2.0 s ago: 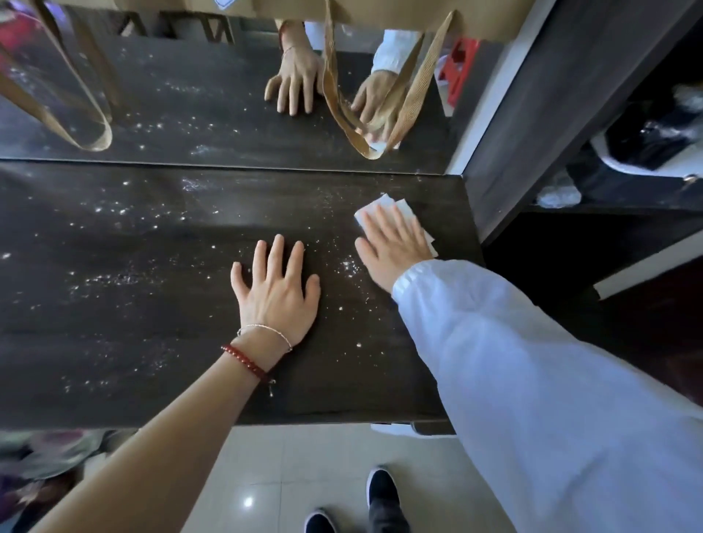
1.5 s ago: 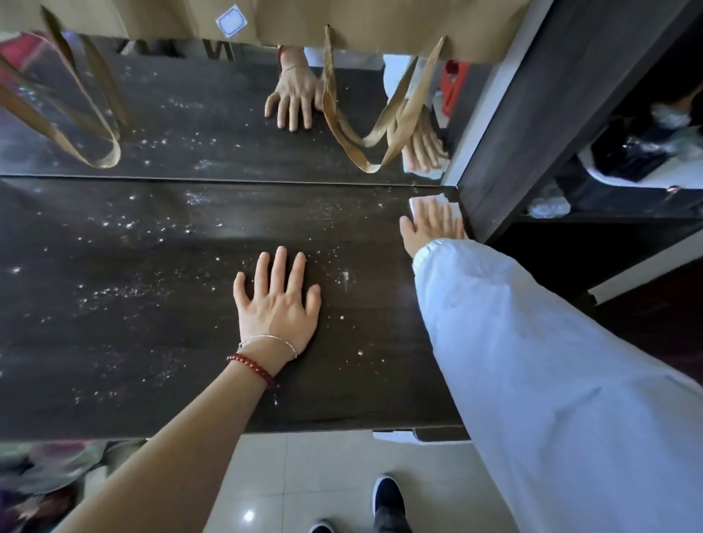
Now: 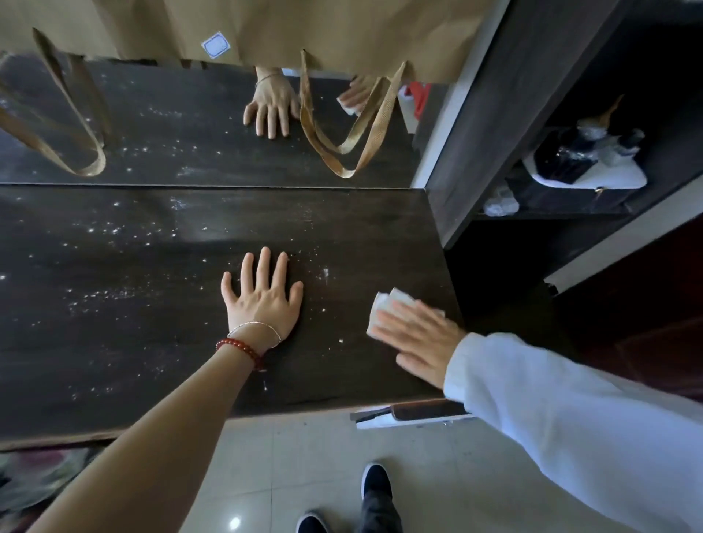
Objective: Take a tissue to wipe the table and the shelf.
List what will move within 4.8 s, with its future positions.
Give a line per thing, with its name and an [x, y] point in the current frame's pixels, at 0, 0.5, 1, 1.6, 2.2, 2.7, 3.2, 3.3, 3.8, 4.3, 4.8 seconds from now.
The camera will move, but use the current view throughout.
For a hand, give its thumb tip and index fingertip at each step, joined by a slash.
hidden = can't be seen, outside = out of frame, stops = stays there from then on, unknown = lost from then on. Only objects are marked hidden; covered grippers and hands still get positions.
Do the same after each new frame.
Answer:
white tissue: [395, 311] [407, 329] [403, 344] [405, 340] [371, 348] [124, 368] [112, 364] [90, 359] outside [174, 383] [300, 264]
left hand: [296, 278]/[281, 248] [296, 279]/[281, 249] [261, 298]/[251, 271] [239, 365]/[227, 331] [156, 387]/[127, 351] outside outside outside outside [43, 387]/[57, 341] [99, 365]/[100, 334]
right hand: [397, 349]/[371, 321] [398, 365]/[385, 323] [386, 365]/[384, 338] [385, 333]/[391, 324] [337, 339]/[357, 311] [73, 366]/[125, 336] [82, 359]/[121, 325] [60, 348]/[109, 317] outside [145, 397]/[178, 370] [268, 280]/[297, 252]

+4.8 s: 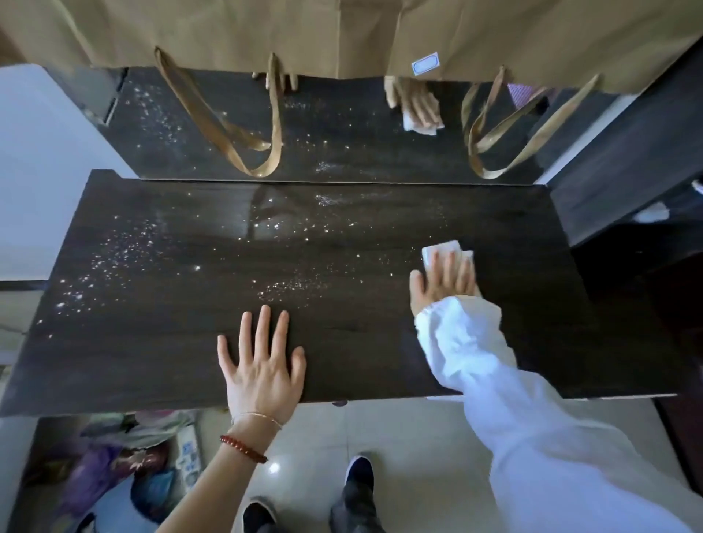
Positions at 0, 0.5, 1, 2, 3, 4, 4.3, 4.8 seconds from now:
white tissue: [447, 262] [505, 248] [452, 235] [403, 207] [447, 227] [515, 213] [528, 283] [348, 276]
left hand: [295, 347]/[281, 319] [296, 347]/[280, 319] [288, 332]/[270, 314] [274, 316]/[245, 297] [457, 239]/[463, 209] [524, 227]/[530, 198] [527, 299]/[540, 280] [361, 294]/[356, 260]
right hand: [418, 276]/[441, 250] [472, 250]/[494, 236] [429, 251]/[444, 221] [378, 214]/[383, 193] [484, 246]/[503, 217] [537, 290]/[559, 270] [556, 291]/[570, 269] [440, 285]/[467, 258]

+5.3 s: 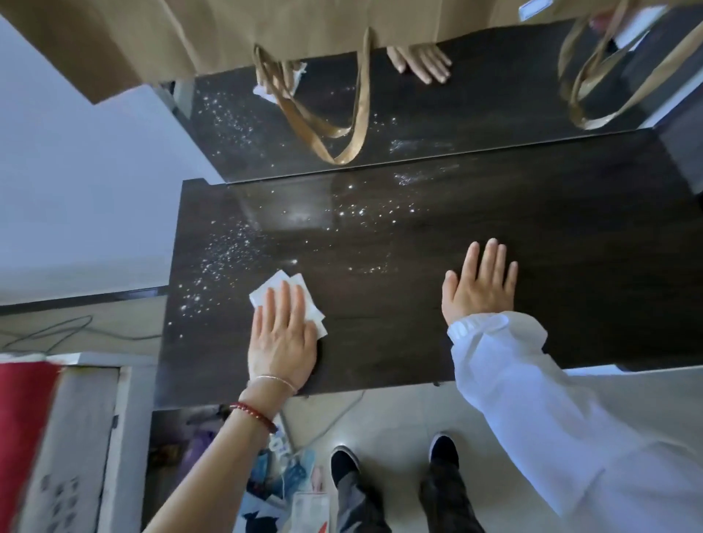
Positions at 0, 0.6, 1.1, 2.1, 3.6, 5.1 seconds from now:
white tissue: [287, 304] [325, 362] [196, 346] [289, 307] [260, 201] [370, 282]
left hand: [308, 320]/[296, 283] [343, 389]/[332, 351] [223, 352]/[196, 320] [308, 329]/[289, 287] [284, 205]/[248, 187] [379, 307]/[373, 281]
right hand: [453, 275]/[479, 244] [451, 277]/[472, 246] [410, 306]/[436, 280] [412, 304]/[434, 275] [409, 304]/[436, 278] [416, 304]/[436, 280]

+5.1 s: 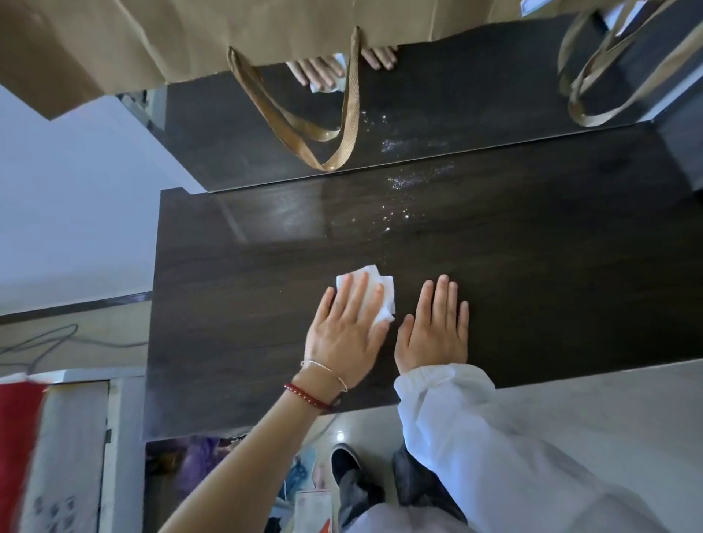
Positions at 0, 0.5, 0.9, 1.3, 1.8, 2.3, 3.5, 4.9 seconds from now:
white tissue: [366, 295] [397, 284] [386, 346] [347, 295] [377, 249] [407, 219] [422, 202] [386, 189]
left hand: [377, 321]/[369, 292] [412, 301]/[410, 264] [402, 368]/[390, 329] [371, 304]/[352, 268] [398, 260]/[382, 230] [430, 229]/[415, 200] [436, 211]/[428, 180] [397, 202]/[387, 182]
right hand: [414, 317]/[434, 289] [447, 318]/[455, 280] [460, 315]/[466, 285] [459, 316]/[464, 285] [465, 309]/[465, 279] [476, 284]/[474, 247] [481, 282]/[480, 246] [492, 270]/[481, 246]

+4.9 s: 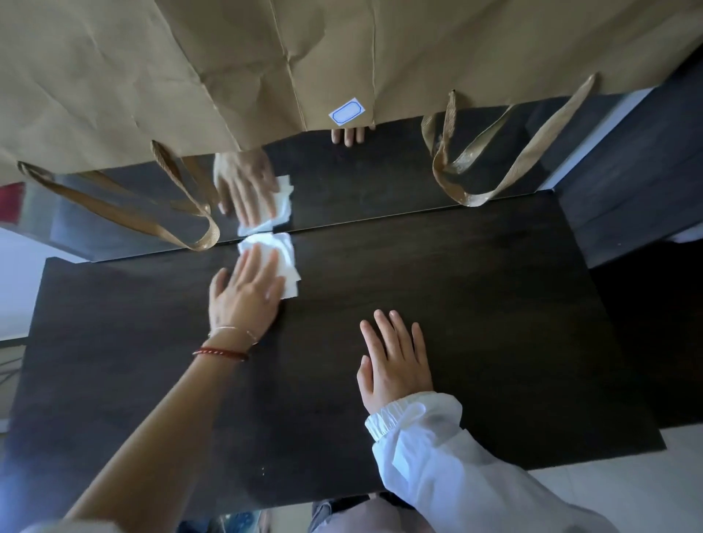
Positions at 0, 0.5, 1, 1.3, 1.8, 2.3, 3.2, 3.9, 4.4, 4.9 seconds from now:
white tissue: [271, 263] [389, 245] [114, 360] [162, 388] [89, 464] [288, 475] [62, 512] outside hidden outside
left hand: [278, 279]/[278, 252] [386, 257]/[402, 231] [126, 371]/[126, 338] [167, 407]/[177, 366] [99, 485]/[108, 441] [274, 513]/[293, 477] outside/[62, 532] outside unknown
right hand: [369, 356]/[367, 325] [372, 362]/[370, 329] [350, 370]/[353, 334] [322, 392]/[320, 356] [307, 455]/[326, 406] [347, 491]/[337, 438] [240, 515]/[232, 467] outside unknown

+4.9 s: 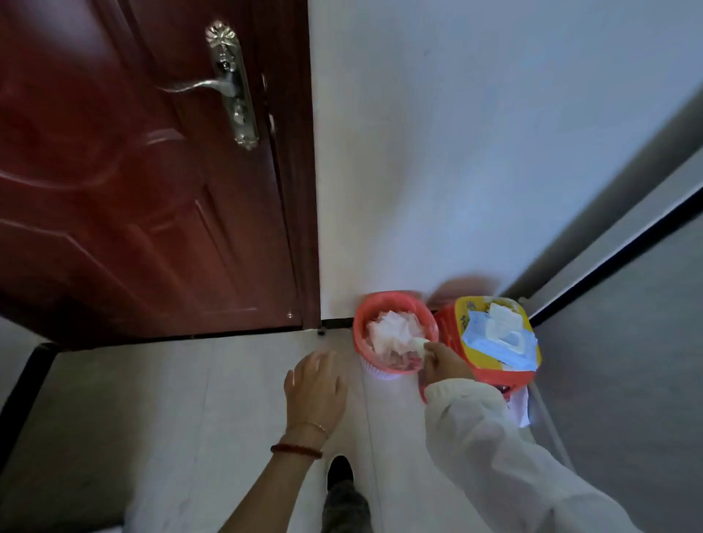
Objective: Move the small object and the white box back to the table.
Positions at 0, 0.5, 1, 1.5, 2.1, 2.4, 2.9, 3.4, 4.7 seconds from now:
left hand: [337, 371]/[330, 346] [319, 283]/[313, 271] outside unknown
right hand: [426, 354]/[424, 342] [367, 257]/[361, 254] outside unknown

